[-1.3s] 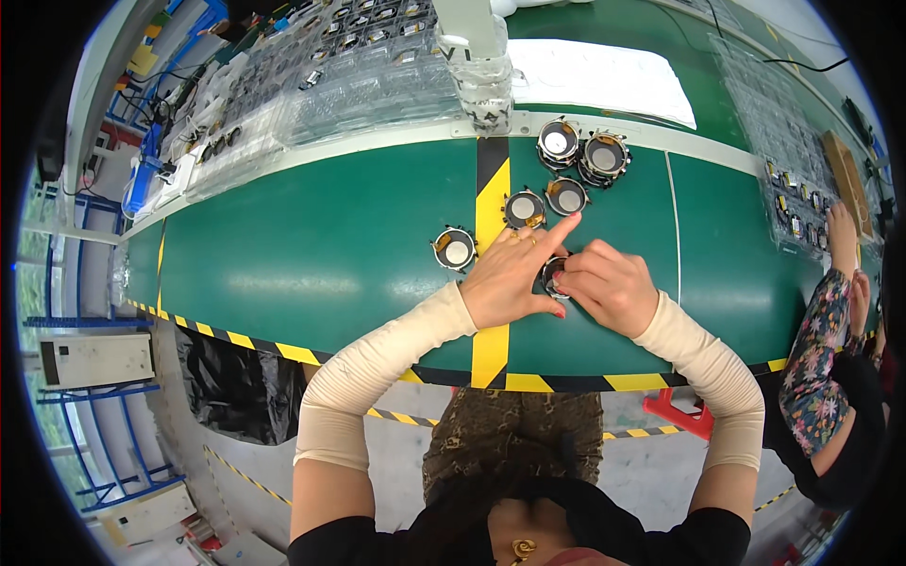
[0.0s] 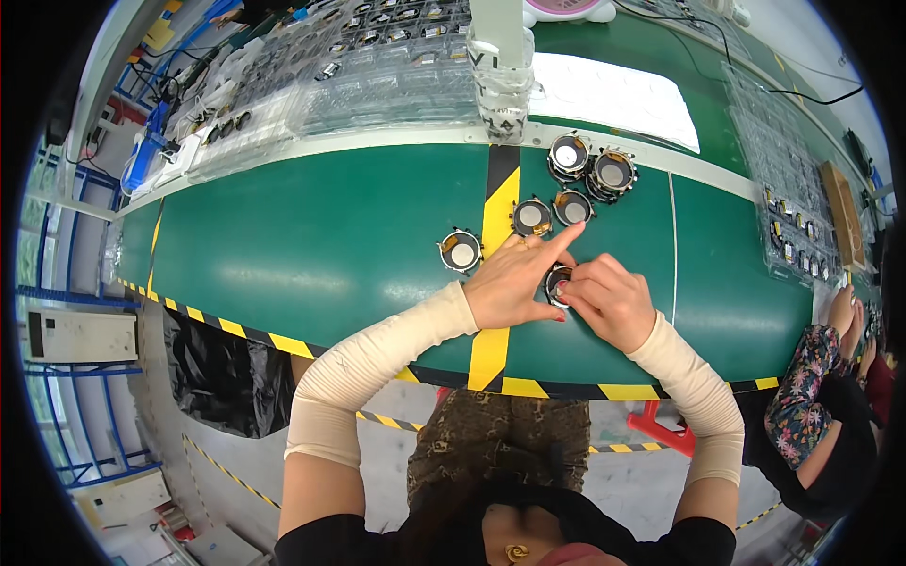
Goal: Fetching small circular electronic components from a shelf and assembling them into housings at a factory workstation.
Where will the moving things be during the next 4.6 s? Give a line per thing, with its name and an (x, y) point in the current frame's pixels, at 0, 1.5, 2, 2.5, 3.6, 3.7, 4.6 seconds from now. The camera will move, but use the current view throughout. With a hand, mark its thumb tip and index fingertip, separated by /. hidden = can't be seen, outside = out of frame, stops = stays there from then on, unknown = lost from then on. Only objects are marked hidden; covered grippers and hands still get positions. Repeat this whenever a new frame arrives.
thin cream-handled pick tool: hidden hidden (581, 318) (569, 317) outside outside (768, 403)
left hand: (559, 321)/(579, 224) (554, 314)/(583, 226) (530, 281)/(548, 274) (534, 284)/(540, 280) (223, 364)/(226, 363) (230, 354)/(231, 356) (197, 373)/(203, 365)
right hand: (571, 296)/(572, 290) (566, 287)/(571, 275) (567, 317)/(574, 306) (562, 316)/(574, 305) outside outside (700, 532)/(690, 491)

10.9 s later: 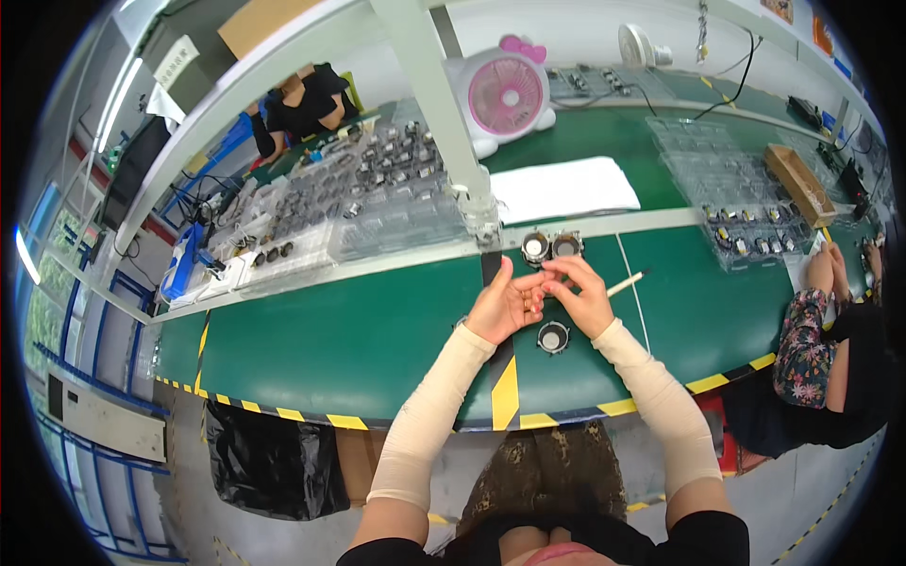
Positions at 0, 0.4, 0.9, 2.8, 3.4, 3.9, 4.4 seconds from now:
thin cream-handled pick tool: (624, 284) (624, 284) (624, 284) (590, 296) hidden hidden hidden
left hand: (502, 255)/(551, 274) (499, 262)/(551, 287) (547, 304)/(547, 282) (553, 364)/(567, 293) (549, 366)/(549, 289) stops
right hand: (548, 285)/(545, 265) (549, 286)/(545, 277) (549, 288)/(547, 299) (596, 304)/(595, 292) (551, 335)/(551, 325) (549, 334)/(547, 326) (553, 342)/(550, 336)

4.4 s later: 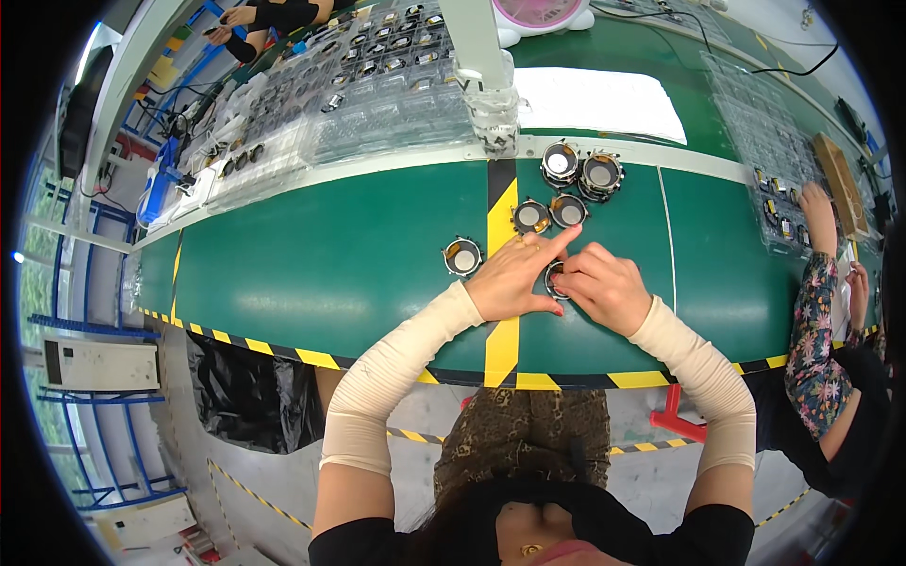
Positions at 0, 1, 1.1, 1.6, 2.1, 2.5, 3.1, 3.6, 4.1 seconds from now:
right hand: (567, 289)/(564, 281) (567, 287)/(564, 279) (567, 288)/(563, 281) (568, 288)/(567, 279) (566, 307)/(573, 287) (568, 307)/(578, 296) (566, 308)/(578, 298) (565, 302)/(580, 295) (570, 291)/(588, 280)

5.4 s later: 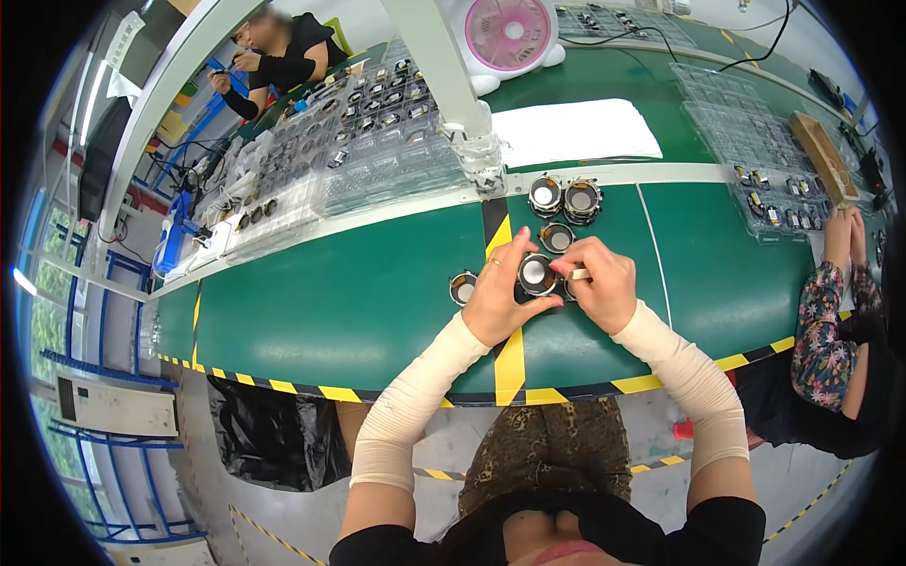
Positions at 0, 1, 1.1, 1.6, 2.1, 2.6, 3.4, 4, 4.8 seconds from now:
round black housing with silver disc: (569, 287) hidden hidden (620, 259) stops
round black housing with silver disc: (535, 273) (527, 266) (518, 270) (521, 281) (525, 293) (551, 294) (541, 287) stops
thin cream-handled pick tool: (579, 275) (586, 252) (568, 267) (550, 296) (542, 315) (565, 305) stops
left hand: (555, 307)/(526, 229) (541, 301)/(514, 218) (532, 303)/(514, 223) (530, 311)/(520, 236) (480, 250)/(467, 251) stops
right hand: (562, 266)/(569, 263) (581, 254)/(584, 243) (562, 272)/(568, 260) (551, 296)/(549, 286) (541, 319)/(534, 302) (556, 310)/(555, 297) stops

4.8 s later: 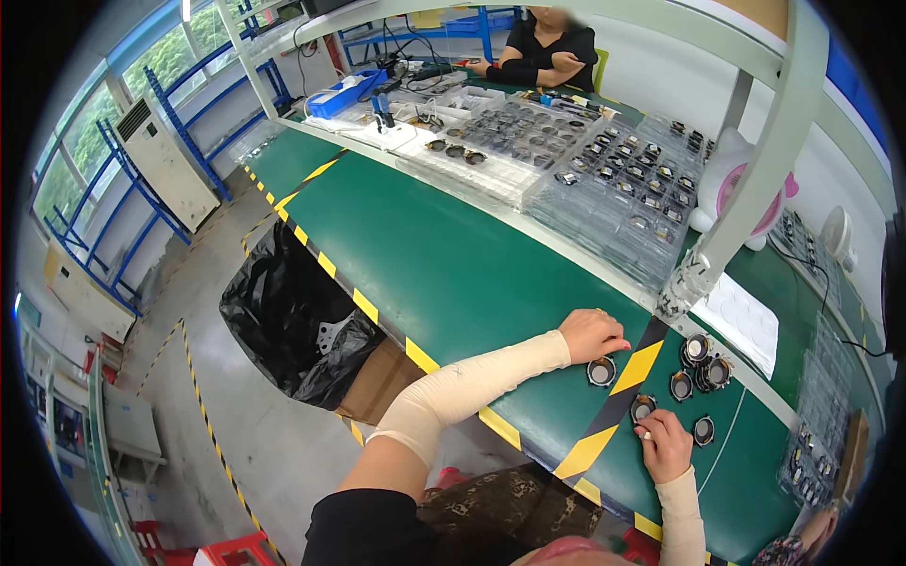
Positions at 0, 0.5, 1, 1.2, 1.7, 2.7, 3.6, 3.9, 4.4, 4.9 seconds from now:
left hand: (626, 346)/(611, 341) (613, 336)/(602, 334) (621, 341)/(609, 336) (619, 340)/(608, 335) (621, 342)/(610, 338) (621, 342)/(610, 338) (621, 342)/(610, 337) (620, 342)/(609, 338) (608, 334)/(599, 331) (604, 317)/(597, 321)

